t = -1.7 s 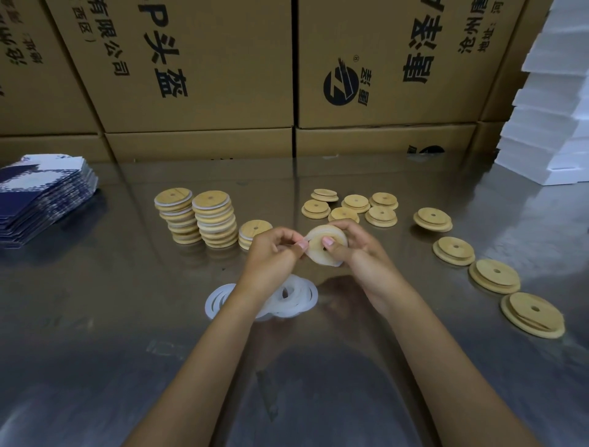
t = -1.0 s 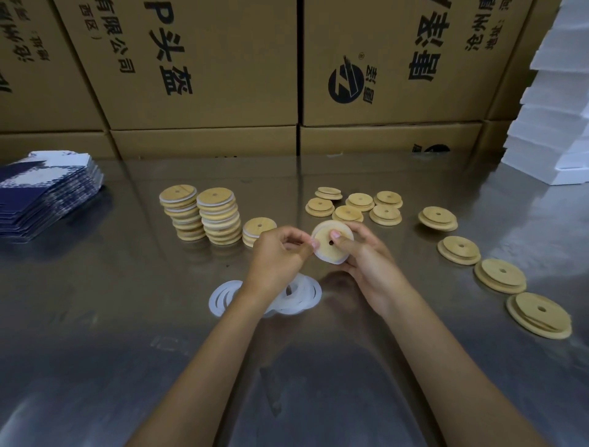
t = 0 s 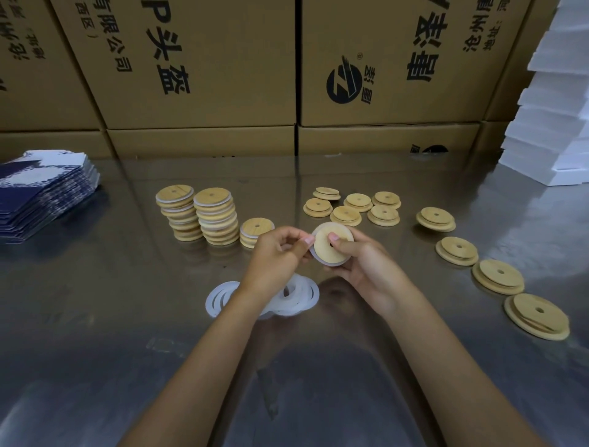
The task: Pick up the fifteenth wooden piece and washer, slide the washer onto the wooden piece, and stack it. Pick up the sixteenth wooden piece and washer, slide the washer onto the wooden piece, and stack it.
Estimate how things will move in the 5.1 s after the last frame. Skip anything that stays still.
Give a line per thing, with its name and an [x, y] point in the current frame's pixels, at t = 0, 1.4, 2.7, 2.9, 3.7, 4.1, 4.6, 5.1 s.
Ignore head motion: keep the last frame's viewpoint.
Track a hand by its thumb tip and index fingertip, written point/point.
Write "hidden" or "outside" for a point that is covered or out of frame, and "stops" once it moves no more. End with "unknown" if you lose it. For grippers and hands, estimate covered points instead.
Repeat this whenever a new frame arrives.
round wooden lid with hole: [331, 243] [324, 247] [325, 234] [313, 229] [261, 226] [257, 222] stops
white silicone washer ring: [330, 244] [324, 247] [325, 235] [313, 229] [261, 228] [257, 224] stops
left hand: [310, 238]/[313, 242] [301, 235]/[302, 243] [311, 238]/[309, 243] [310, 238]/[294, 226] [263, 240]/[252, 226] [255, 239]/[247, 222] [302, 252]/[308, 237] [304, 255]/[310, 240]
right hand: [328, 239]/[319, 230] [323, 245]/[321, 235] [324, 237]/[330, 239] [321, 239]/[312, 249] [320, 239]/[312, 251] [321, 242]/[314, 252] [348, 239]/[339, 240] [416, 248]/[456, 238]

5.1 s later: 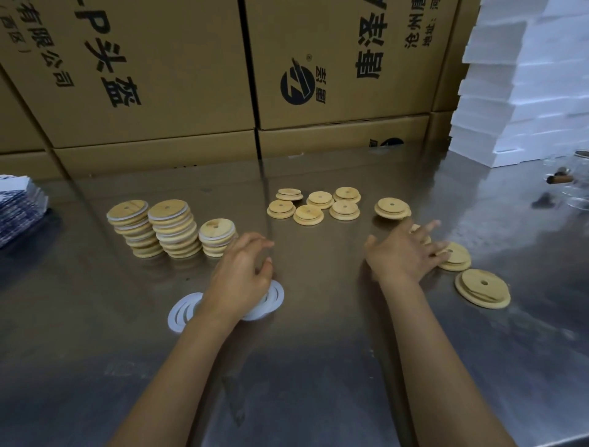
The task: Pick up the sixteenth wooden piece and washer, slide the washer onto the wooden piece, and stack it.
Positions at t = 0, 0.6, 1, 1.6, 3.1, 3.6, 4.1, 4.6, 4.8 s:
round wooden lid with hole: [417, 235] [322, 242] [315, 244] [299, 242] [261, 260] [266, 259] [271, 249] [272, 237] [270, 247]
white silicone washer ring: hidden hidden hidden hidden [263, 254] [269, 254] [272, 249] [275, 236] [274, 247]
round wooden lid with hole: [454, 256] [370, 220] stops
left hand: [267, 258]/[271, 242] [261, 260]/[267, 245] [260, 260]/[269, 252] [262, 280]/[273, 279] [258, 235]/[260, 228] [254, 238]/[264, 220] [252, 241]/[258, 226] [259, 238]/[258, 240] [259, 237]/[260, 237]
right hand: [375, 238]/[410, 225] [338, 242]/[355, 226] [313, 245]/[324, 236] [301, 246]/[300, 233] [266, 246]/[259, 250] [272, 246]/[264, 248] [280, 240]/[270, 240] [284, 233]/[277, 228] [280, 244]/[276, 238]

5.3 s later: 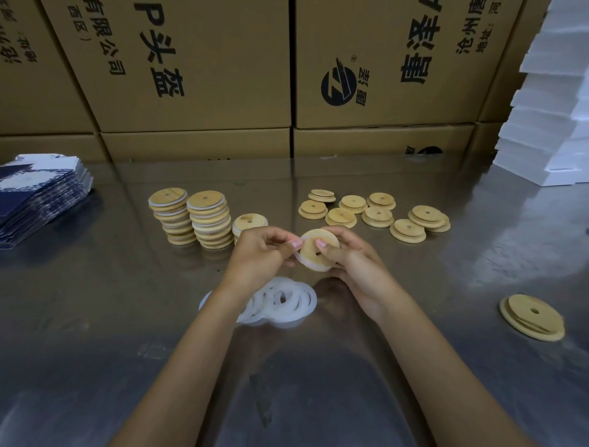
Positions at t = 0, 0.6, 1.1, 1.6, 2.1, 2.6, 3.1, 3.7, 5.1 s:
round wooden lid with hole: [318, 250] [320, 248] [325, 251] [327, 246] [319, 255] [323, 252] [323, 251] [318, 248] [302, 236]
white silicone washer ring: [318, 250] [319, 249] [323, 253] [326, 247] [318, 255] [322, 252] [320, 250] [317, 249] [302, 237]
left hand: [299, 241]/[302, 243] [301, 243]/[303, 245] [299, 249]/[304, 252] [307, 246]/[309, 249] [296, 244]/[303, 247] [302, 242]/[304, 247] [294, 246]/[300, 251] [290, 240]/[297, 239] [315, 251]/[288, 223]
right hand: [316, 244]/[312, 236] [318, 242]/[313, 235] [320, 246]/[313, 240] [323, 240]/[317, 234] [313, 248]/[306, 244] [320, 242]/[310, 241] [324, 242]/[316, 240] [319, 242]/[316, 243] [306, 246]/[307, 249]

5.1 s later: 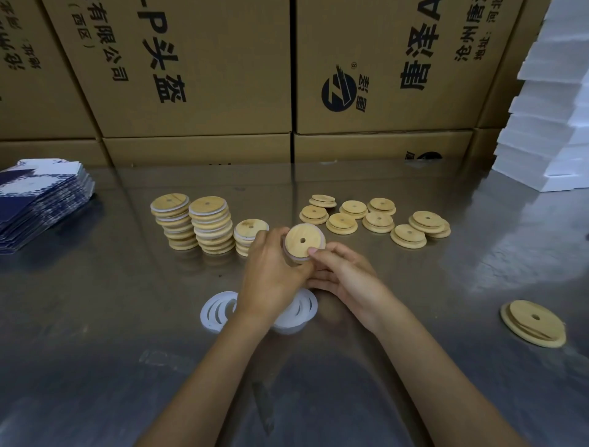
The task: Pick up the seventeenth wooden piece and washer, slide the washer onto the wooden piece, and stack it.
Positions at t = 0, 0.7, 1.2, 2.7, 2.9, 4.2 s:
round wooden lid with hole: [304, 241] [252, 224] stops
white silicone washer ring: [304, 242] [252, 226] stops
round wooden lid with hole: [408, 236] [408, 236] [412, 235] [344, 265] [339, 260] [310, 267]
left hand: [316, 257]/[290, 229] [255, 241]/[242, 220] [284, 244]/[286, 227] [297, 293]/[301, 285] [296, 276]/[304, 266] [308, 239]/[305, 236]
right hand: [308, 252]/[309, 255] [310, 246]/[305, 257] [379, 242]/[380, 234] [342, 254]/[350, 243] [335, 257]/[339, 235] [308, 261]/[299, 247]

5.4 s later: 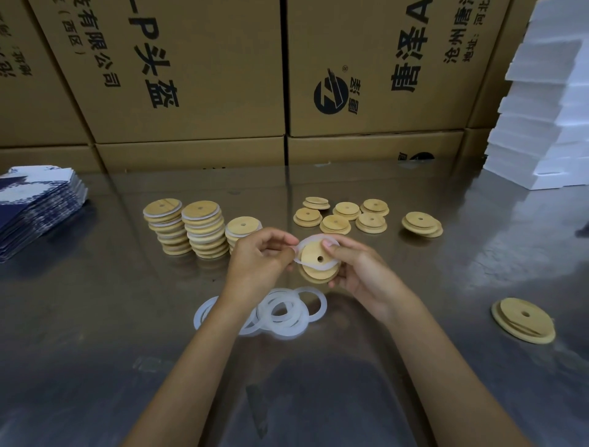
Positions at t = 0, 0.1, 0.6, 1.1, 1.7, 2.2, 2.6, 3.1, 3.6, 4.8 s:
round wooden lid with hole: [319, 261] [319, 262] [322, 263] [317, 251] [310, 268] [311, 259] [315, 251] [319, 254] [322, 248] [321, 250]
white silicone washer ring: [318, 252] [317, 252] [320, 255] [317, 248] [311, 268] [310, 259] [315, 252] [318, 254] stops
left hand: [293, 251]/[296, 244] [294, 249]/[299, 242] [297, 252]/[304, 243] [304, 252]/[306, 232] [303, 249]/[305, 248] [288, 246]/[294, 249] [296, 244]/[296, 246] [293, 252]/[297, 256] [301, 253]/[303, 256] [301, 251]/[302, 254]
right hand: [321, 245]/[307, 243] [320, 243]/[307, 243] [321, 243]/[309, 245] [321, 239]/[314, 238] [310, 252]/[308, 248] [305, 264]/[302, 248] [311, 256]/[308, 240] [314, 252]/[311, 243] [318, 246]/[319, 237] [316, 249]/[320, 247]

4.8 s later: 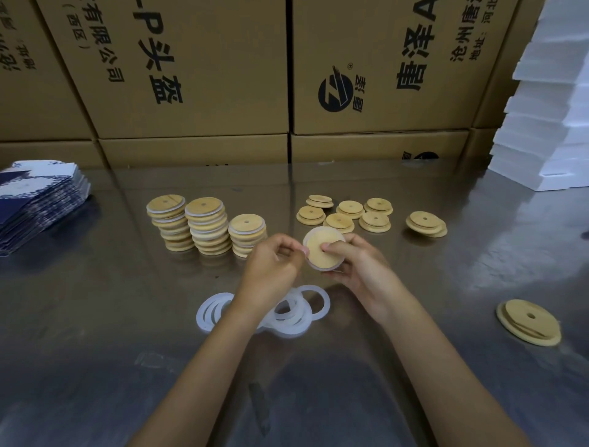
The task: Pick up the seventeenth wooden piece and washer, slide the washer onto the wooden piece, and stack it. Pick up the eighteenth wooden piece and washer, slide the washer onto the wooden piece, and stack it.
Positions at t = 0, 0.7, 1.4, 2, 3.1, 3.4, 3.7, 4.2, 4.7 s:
round wooden lid with hole: [325, 248] [319, 245] [316, 242] [312, 245] [249, 217] stops
white silicone washer ring: [324, 249] [319, 245] [316, 243] [312, 245] [249, 219] stops
left hand: [304, 249]/[306, 252] [308, 250]/[300, 241] [300, 247]/[300, 250] [319, 252]/[306, 224] [236, 238]/[248, 217] [238, 235]/[243, 223] [280, 249]/[289, 237] [320, 276]/[318, 264] [320, 275]/[317, 262]
right hand: [320, 247]/[324, 245] [317, 245]/[318, 243] [320, 241]/[312, 243] [315, 254]/[310, 259] [317, 250]/[306, 259] [321, 250]/[311, 258] [369, 249]/[359, 240] [404, 247]/[406, 234] [421, 219]/[455, 219]

